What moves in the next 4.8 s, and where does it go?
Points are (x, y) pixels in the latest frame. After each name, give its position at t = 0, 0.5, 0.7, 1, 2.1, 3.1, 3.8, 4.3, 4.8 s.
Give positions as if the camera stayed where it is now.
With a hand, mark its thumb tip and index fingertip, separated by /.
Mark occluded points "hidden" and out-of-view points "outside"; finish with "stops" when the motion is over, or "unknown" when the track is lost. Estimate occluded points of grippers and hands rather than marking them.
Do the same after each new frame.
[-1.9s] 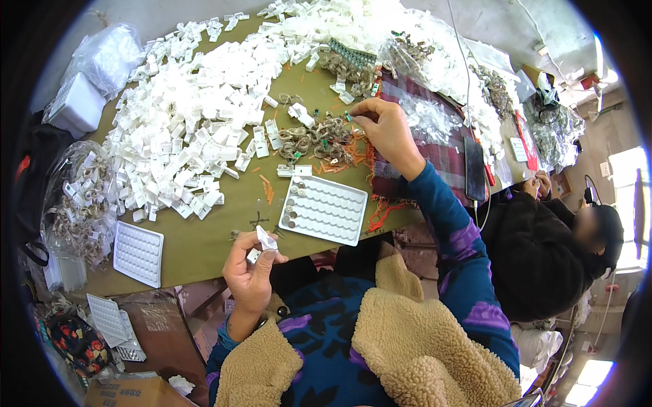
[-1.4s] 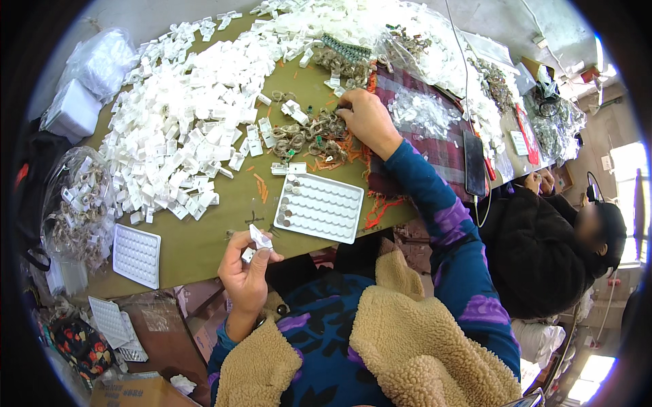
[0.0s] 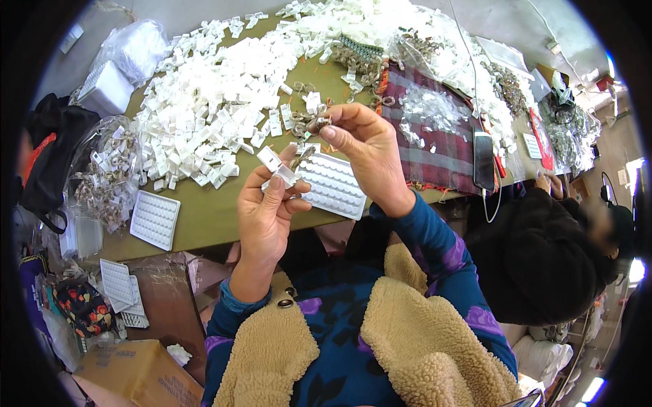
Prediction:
white plastic battery case: (277, 167) (319, 216) (317, 212) (314, 215) (309, 209) (298, 214) (312, 216) (289, 208) (284, 206)
coiled LED wire with green circuit board: (319, 123) (346, 171) (352, 190) (324, 226) (316, 221) (317, 230) (317, 235) (308, 238) (301, 235)
small white plastic piece: hidden (300, 222) (300, 223) (297, 224) (292, 225) hidden (293, 230) (272, 224) (267, 220)
left hand: (274, 176)/(283, 163) (321, 223)/(321, 211) (314, 218)/(318, 207) (313, 222)/(315, 211) (306, 220)/(308, 205) (292, 220)/(306, 204) (304, 225)/(312, 219) (282, 220)/(288, 208) (275, 216)/(282, 205)
right hand: (324, 129)/(324, 119) (349, 168)/(347, 166) (357, 187)/(351, 189) (331, 226)/(330, 221) (319, 230)/(324, 226) (326, 228)/(327, 220) (326, 234)/(327, 222) (332, 187)/(328, 179) (320, 172)/(315, 160)

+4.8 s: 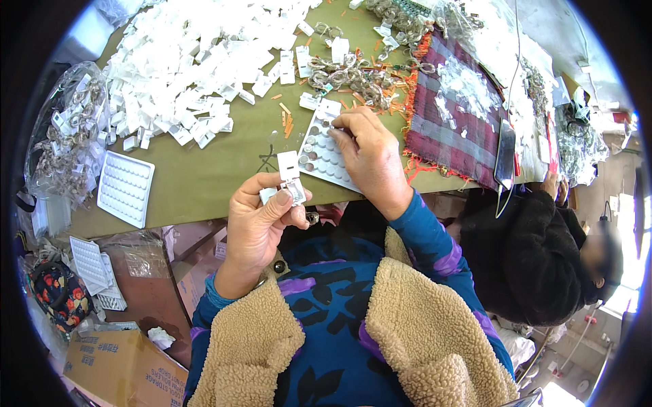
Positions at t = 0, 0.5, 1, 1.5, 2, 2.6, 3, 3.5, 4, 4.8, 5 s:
white plastic battery case: (291, 178) (284, 170) (299, 189) (286, 184) (285, 188) (286, 185) (284, 172) (293, 183) (292, 200) (319, 223) (311, 221)
coiled LED wire with green circuit board: (311, 217) (309, 213) (318, 226) (313, 219) (307, 219) (308, 219) (311, 213) (312, 223) (317, 232) (331, 243) (335, 245)
small white plastic piece: (267, 194) (263, 190) (275, 211) (264, 200) (263, 202) (263, 199) (261, 191) (269, 208) (269, 216) hidden hidden
left hand: (279, 191)/(288, 175) (271, 185)/(281, 169) (284, 205)/(292, 187) (283, 193)/(291, 186) (284, 195)/(290, 188) (285, 192)/(289, 188) (274, 184)/(286, 169) (278, 198)/(291, 185) (292, 213)/(300, 200) (300, 207)/(311, 216) (296, 207)/(305, 208)
right hand: (337, 137)/(334, 121) (328, 143)/(320, 132) (327, 207)/(312, 194) (336, 143)/(330, 123) (334, 130)/(319, 112) (323, 119)/(327, 108) (319, 149)/(318, 140) (305, 200)/(300, 193) (322, 202)/(313, 193) (328, 237)/(338, 232) (395, 185)/(401, 175)

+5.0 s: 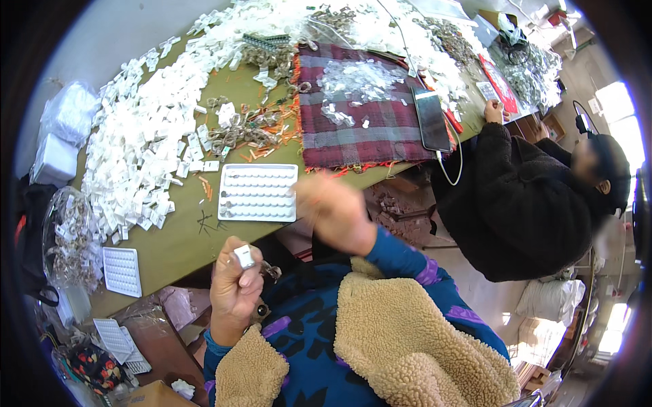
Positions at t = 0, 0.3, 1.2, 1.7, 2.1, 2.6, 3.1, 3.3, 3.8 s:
white plastic battery case: (243, 257) (242, 251) (246, 245) (251, 241) (253, 249) (251, 250) (213, 259) (216, 254) hidden
white plastic battery case: hidden hidden hidden hidden hidden hidden hidden (194, 145) (211, 241)
coiled LED wire with green circuit board: (271, 272) (269, 266) (270, 262) (275, 251) (264, 252) (250, 253) (236, 254) hidden hidden
small clear plastic tab: hidden (365, 126) (358, 130) (311, 181) (258, 244) (253, 247) hidden hidden hidden
left hand: (225, 250)/(237, 250) (222, 244)/(237, 245) (228, 238)/(243, 239) (236, 240)/(247, 231) (239, 249)/(249, 235) (244, 249)/(251, 237) (201, 241)/(211, 226) (206, 241)/(215, 232) (211, 244)/(219, 228)
right hand: (303, 203)/(301, 193) (371, 131)/(365, 123) (369, 125)/(367, 112) (367, 120)/(367, 119) (268, 238)/(265, 235) (261, 246)/(258, 244) (209, 173)/(214, 166) (205, 169)/(205, 161) (224, 246)/(222, 233)

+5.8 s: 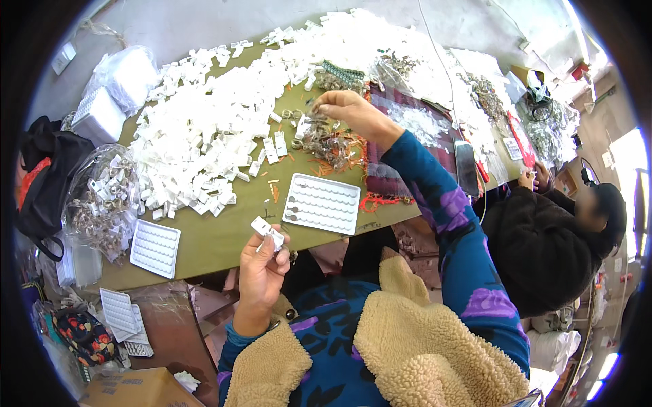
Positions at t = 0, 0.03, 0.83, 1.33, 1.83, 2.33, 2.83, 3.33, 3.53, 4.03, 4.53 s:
white plastic battery case: (268, 232) (268, 232) (273, 229) (267, 228) (312, 243) (298, 235) (301, 234) (298, 241) (299, 245) (298, 240) (288, 247)
coiled LED wire with green circuit board: (314, 114) (315, 115) (298, 119) (288, 106) (317, 222) (320, 230) (318, 226) (339, 234) (318, 247) (306, 249) (346, 256)
small white plastic piece: hidden hidden (264, 243) (259, 241) (290, 256) (286, 249) (288, 251) (288, 253) (287, 257) (283, 256) (276, 262)
left hand: (264, 236)/(274, 225) (264, 237)/(274, 226) (272, 235)/(279, 222) (266, 234)/(275, 222) (319, 249)/(315, 235) (304, 241)/(306, 228) (313, 242)/(308, 231) (302, 248)/(304, 235) (305, 252)/(305, 241) (293, 245)/(300, 239) (301, 252)/(290, 245)
right hand: (319, 108)/(314, 110) (319, 112)/(315, 115) (305, 113)/(308, 111) (298, 111)/(303, 112) (324, 218)/(322, 220) (322, 216)/(320, 213) (323, 226)/(321, 222) (348, 226)/(346, 220) (323, 246)/(321, 243) (314, 259)/(314, 246) (322, 260)/(323, 253)

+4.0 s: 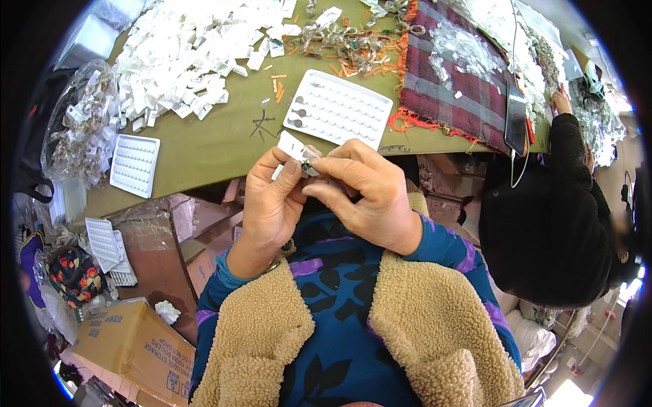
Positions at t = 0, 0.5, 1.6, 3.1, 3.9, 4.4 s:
white plastic battery case: (300, 153) (283, 162) (303, 153) (282, 142) (278, 148) (276, 152)
coiled LED wire with green circuit board: (309, 167) (361, 184) hidden (313, 172) (315, 172) (310, 167)
small white plastic piece: (277, 172) (264, 180) (277, 176) (259, 167) (252, 173) (252, 172)
left hand: (292, 159)/(303, 152) (300, 170)/(287, 159) (296, 165)/(304, 159) (272, 155)/(282, 144) (280, 159)/(282, 155) (277, 160)/(284, 151)
right hand: (317, 181)/(320, 164) (329, 184)/(330, 175) (326, 178)/(321, 170) (311, 148)/(305, 138) (317, 139)/(301, 105) (311, 107)/(308, 99)

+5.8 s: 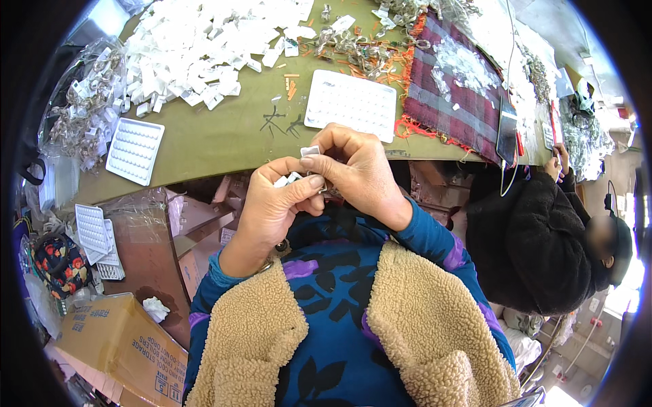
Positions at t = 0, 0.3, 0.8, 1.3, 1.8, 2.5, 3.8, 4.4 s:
white plastic battery case: (311, 157) (306, 172) (308, 175) (287, 153) (289, 154) (289, 153) (312, 168) (287, 148)
coiled LED wire with green circuit board: (328, 189) (331, 185) (336, 178) (313, 167) (315, 166) (315, 166) hidden hidden
small white plastic piece: (285, 180) hidden hidden hidden hidden hidden (283, 173) (272, 164)
small clear plastic tab: hidden hidden (473, 106) (456, 106) (442, 100) (449, 94) (324, 159) hidden
left hand: (313, 176)/(314, 170) (283, 160)/(308, 159) (287, 160)/(311, 158) (270, 140)/(285, 138) (272, 142)/(287, 138) (271, 141)/(286, 137) (302, 163)/(312, 154) (278, 146)/(294, 135)
right hand: (304, 163)/(308, 158) (313, 194)/(307, 165) (356, 181)/(365, 153) (455, 109)/(456, 104) (445, 110)/(443, 102) (447, 104)/(444, 98) (327, 165)/(327, 160) (322, 73)/(321, 67)

